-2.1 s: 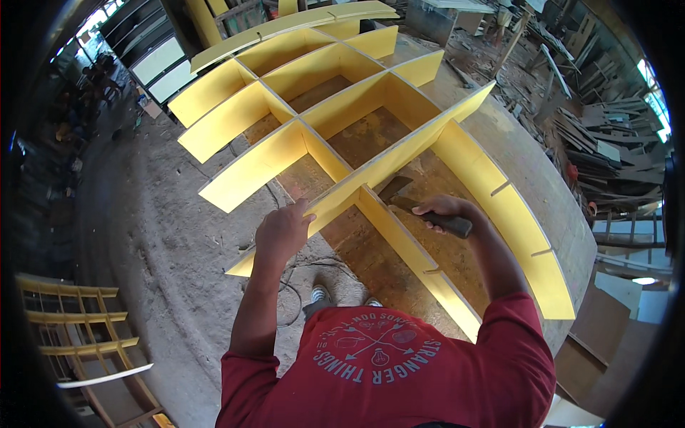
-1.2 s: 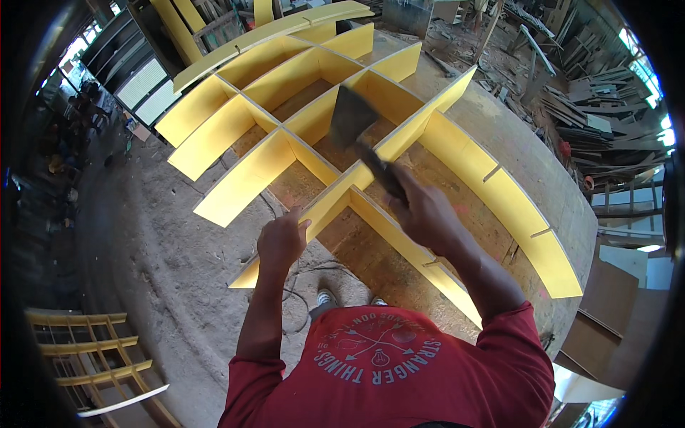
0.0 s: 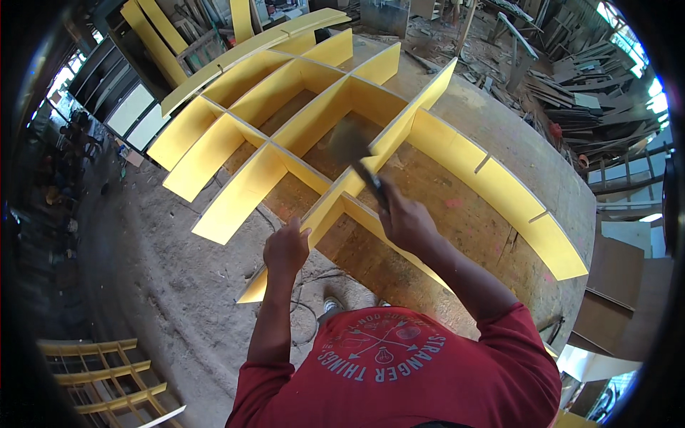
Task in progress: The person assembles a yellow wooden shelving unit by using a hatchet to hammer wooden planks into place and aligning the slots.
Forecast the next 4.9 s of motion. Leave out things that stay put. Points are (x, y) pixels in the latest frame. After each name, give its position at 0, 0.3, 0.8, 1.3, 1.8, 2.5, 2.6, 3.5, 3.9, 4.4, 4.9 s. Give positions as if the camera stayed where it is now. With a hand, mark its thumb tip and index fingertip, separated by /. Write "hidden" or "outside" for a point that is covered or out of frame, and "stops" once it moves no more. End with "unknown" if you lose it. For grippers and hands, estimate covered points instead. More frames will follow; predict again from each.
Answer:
hatchet with dark handle: (364, 173) (359, 178) (391, 139) (425, 101) (422, 103) (434, 102) (422, 115) (352, 182) (351, 187) (349, 197) (345, 205)
yellow slotted plank: (355, 179) (354, 175) (368, 165) (374, 155) (374, 155) (375, 158) (374, 156) (354, 176) stops
left hand: (308, 232)/(297, 229) (307, 230)/(297, 230) (308, 231)/(296, 225) (307, 231)/(295, 228) (307, 230)/(295, 224) (311, 231)/(299, 228) (313, 228)/(301, 226) (317, 222)/(307, 219) (320, 218)/(308, 214) (321, 219)/(311, 216) (318, 219)/(314, 216)
right hand: (378, 208)/(381, 183) (382, 210)/(379, 180) (405, 168)/(407, 144) (431, 121)/(432, 109) (428, 122)/(432, 110) (428, 118)/(438, 112) (424, 133)/(433, 126) (371, 212)/(376, 192) (368, 217)/(372, 197) (365, 231)/(371, 211) (357, 241)/(367, 227)

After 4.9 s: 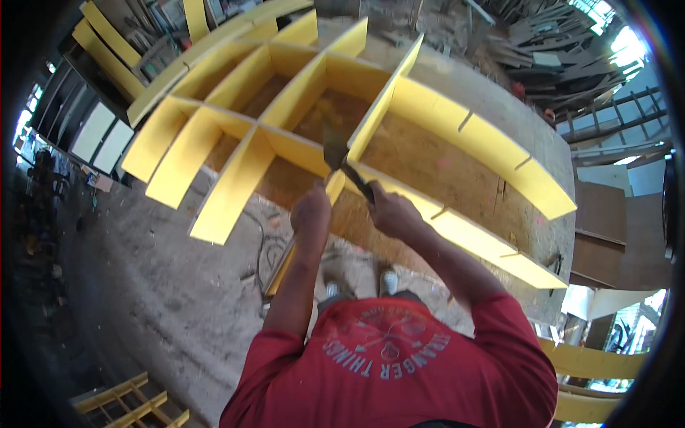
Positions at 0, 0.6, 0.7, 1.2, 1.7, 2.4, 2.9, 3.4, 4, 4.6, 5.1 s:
hatchet with dark handle: (352, 174) (357, 177) (342, 196) (353, 174) (364, 161) (354, 174) (361, 166) (355, 180) (363, 166) (375, 173) (435, 53)
yellow slotted plank: (356, 148) (349, 154) (349, 154) (362, 141) (371, 136) (365, 140) (368, 132) (365, 133) (361, 135) (359, 140) (384, 113)
left hand: (323, 196)/(317, 193) (298, 251)/(288, 248) (298, 249)/(288, 246) (297, 249)/(288, 246) (299, 247)/(290, 242) stops
right hand: (371, 208)/(377, 193) (365, 212)/(371, 191) (361, 222)/(366, 209) (370, 207)/(376, 191) (376, 182)/(384, 169) (371, 203)/(376, 193) (372, 195)/(383, 186) (365, 211)/(375, 204) (367, 193)/(379, 188) (376, 191)/(386, 193) (424, 66)/(435, 67)

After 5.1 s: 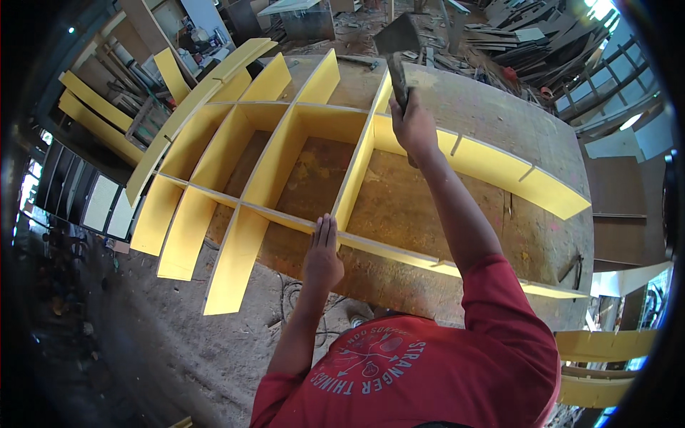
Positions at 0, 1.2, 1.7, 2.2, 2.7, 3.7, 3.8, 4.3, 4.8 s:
hatchet with dark handle: (400, 83) (353, 212) (346, 234) (385, 303) (387, 338) (243, 95) (272, 59) (308, 102) (315, 115)
yellow slotted plank: (354, 177) (354, 177) (342, 205) (331, 228) (336, 221) (360, 184) stops
left hand: (335, 253)/(330, 219) (329, 244)/(309, 215) (313, 296)/(306, 281) (301, 337)/(294, 329) (303, 343)/(289, 329) (224, 279)/(229, 284) (222, 285)/(227, 291) (223, 287)/(233, 289) (223, 286)/(231, 284)
right hand: (392, 103)/(405, 99) (373, 242)/(382, 233) (364, 265)/(373, 251) (382, 325)/(391, 319) (378, 353)/(384, 350) (234, 132)/(256, 131) (262, 81)/(278, 80) (305, 121)/(317, 122) (317, 128)/(327, 127)

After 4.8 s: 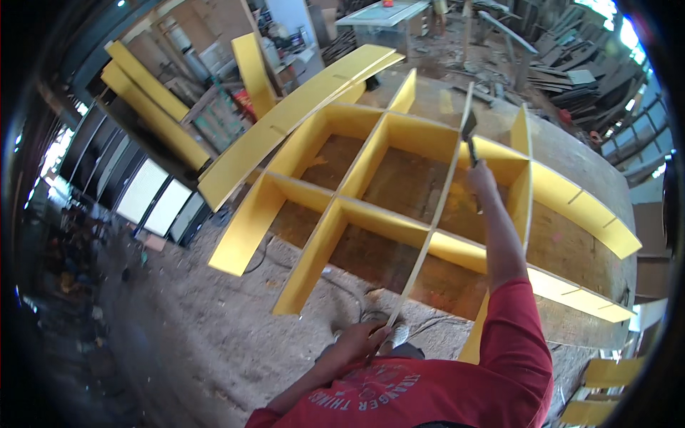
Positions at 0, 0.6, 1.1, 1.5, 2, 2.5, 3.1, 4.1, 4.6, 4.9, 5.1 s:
hatchet with dark handle: (472, 150) (449, 225) (414, 307) (409, 338) (473, 390) (537, 403) (592, 353) (617, 213) (612, 206) (607, 208) (609, 212)
yellow slotted plank: (285, 116) (285, 116) (280, 123) (306, 126) (354, 173) (481, 241) (545, 260) (558, 279) stops
left hand: (389, 329)/(387, 325) (221, 218)/(224, 220) (214, 195)/(219, 194) (254, 188)/(262, 182) (292, 275)/(303, 261) (419, 369)/(427, 346) (501, 389)/(504, 362) (573, 400)/(556, 391) (548, 400)/(526, 401) (539, 396)/(527, 403) (535, 395)/(524, 403)
right hand: (475, 164)/(481, 165) (442, 235)/(445, 242) (395, 315)/(401, 317) (388, 344)/(394, 347) (451, 400)/(452, 397) (520, 416)/(519, 412) (582, 364)/(581, 362) (612, 225)/(613, 208) (606, 230)/(602, 211) (602, 234)/(599, 214) (604, 237)/(605, 217)

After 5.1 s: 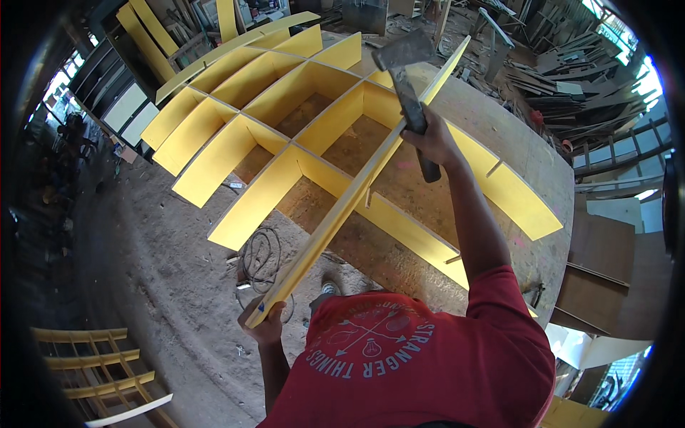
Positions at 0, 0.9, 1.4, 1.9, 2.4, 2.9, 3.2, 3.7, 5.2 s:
hatchet with dark handle: (410, 102) (406, 109) (473, 97) (465, 85) (462, 76) (454, 89) (460, 73) (451, 83) (393, 89)
yellow slotted plank: (361, 184) (367, 182) (375, 178) (374, 172) (376, 168) (375, 172) (375, 172) (375, 170) (376, 178)
left hand: (279, 299)/(265, 299) (279, 315)/(270, 295) (274, 310)/(268, 288) (279, 316)/(273, 293) (272, 310)/(267, 288) (281, 315)/(275, 296) (279, 313)/(273, 293) (275, 312)/(271, 292) (303, 292)/(303, 277)
right hand: (403, 132)/(406, 109) (405, 144)/(408, 122) (460, 117)/(469, 117) (455, 105)/(465, 107) (458, 94)/(469, 91) (454, 109)/(464, 108) (456, 94)/(466, 95) (457, 105)/(465, 102) (404, 93)/(408, 78)

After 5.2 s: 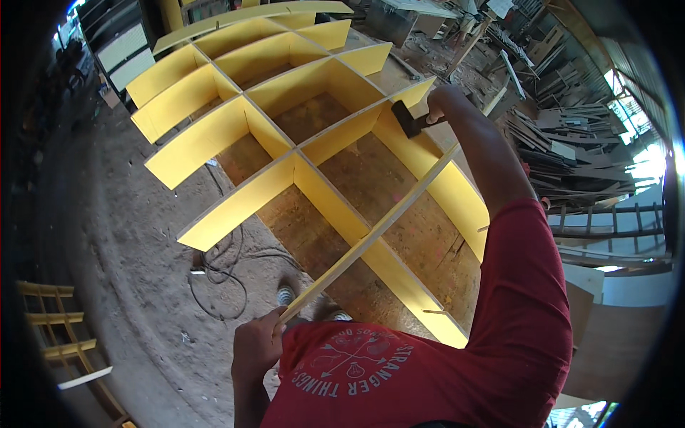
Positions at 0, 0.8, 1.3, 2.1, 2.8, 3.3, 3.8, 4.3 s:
hatchet with dark handle: (421, 122) (462, 68) (457, 77) (479, 151) (469, 168) (463, 165) (492, 146) (501, 150)
yellow slotted plank: (387, 221) (409, 191) (412, 197) (399, 208) (397, 209) (397, 211) (396, 213) (401, 209)
left hand: (284, 326)/(285, 310) (277, 327)/(278, 304) (279, 323)/(282, 302) (275, 314)/(273, 302) (277, 315)/(270, 304) (281, 313)/(276, 302) (282, 318)/(281, 299) (283, 316)/(284, 299)
right hand: (433, 131)/(439, 115) (474, 85)/(476, 83) (476, 95)/(482, 93) (473, 174)/(477, 179) (463, 185)/(467, 188) (460, 181)/(467, 182) (479, 158)/(485, 162) (493, 160)/(496, 164)

